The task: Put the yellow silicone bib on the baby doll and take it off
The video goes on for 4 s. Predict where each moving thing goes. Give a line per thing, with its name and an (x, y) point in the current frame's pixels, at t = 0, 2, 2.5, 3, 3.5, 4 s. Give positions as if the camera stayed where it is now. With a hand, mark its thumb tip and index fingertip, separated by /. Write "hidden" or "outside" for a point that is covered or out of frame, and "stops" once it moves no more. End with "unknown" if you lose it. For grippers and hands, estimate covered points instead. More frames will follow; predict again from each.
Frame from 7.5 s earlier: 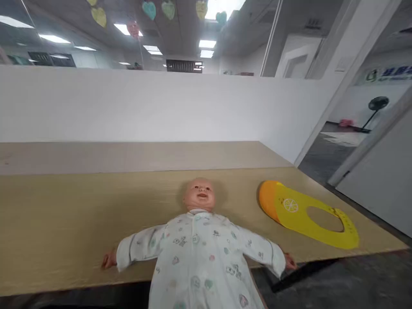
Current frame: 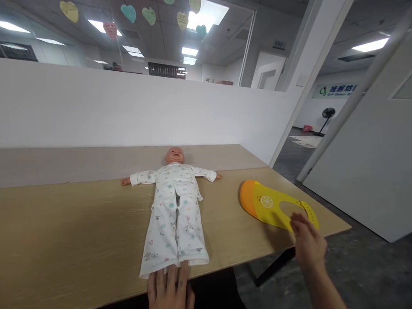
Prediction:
yellow silicone bib with orange pocket: (268, 204) (260, 191) (192, 174) (176, 174) (175, 178) (176, 178)
right hand: (291, 222)/(292, 218) (264, 170)/(259, 163) (203, 136)/(198, 129) (188, 149)/(186, 144) (186, 160)/(184, 159) (186, 162)/(184, 161)

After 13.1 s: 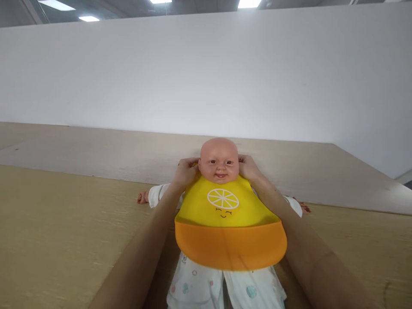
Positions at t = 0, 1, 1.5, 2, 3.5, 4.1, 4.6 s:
yellow silicone bib with orange pocket: (225, 214) (218, 206) (218, 204) (215, 194) stops
left hand: (203, 167)/(208, 166) (203, 160)/(205, 171) (202, 173)/(201, 169) (198, 179)/(195, 173) (231, 242)/(235, 226) (157, 288)/(170, 249) unknown
right hand: (227, 164)/(225, 164) (232, 168)/(234, 171) (235, 174)/(233, 173) (240, 184)/(239, 175) (242, 180)/(238, 174) (274, 296)/(261, 264) (269, 284)/(258, 257)

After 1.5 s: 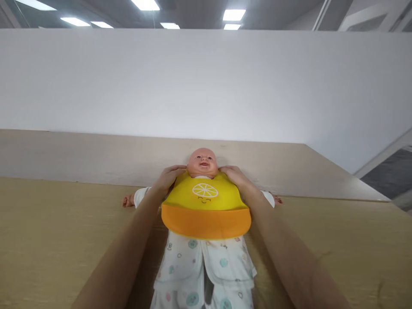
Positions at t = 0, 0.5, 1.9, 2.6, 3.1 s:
yellow silicone bib with orange pocket: (205, 202) (201, 191) stops
left hand: (188, 172)/(188, 169) (184, 176)/(182, 172) (212, 228)/(216, 215) (143, 282)/(157, 243) unknown
right hand: (219, 172)/(217, 171) (222, 179)/(221, 172) (224, 176)/(221, 172) (251, 275)/(241, 249) (247, 265)/(239, 243)

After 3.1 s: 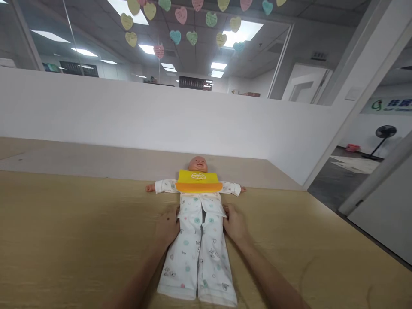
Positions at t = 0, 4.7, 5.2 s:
right hand: (226, 217)/(221, 208) (230, 218)/(225, 213) (217, 170)/(215, 172)

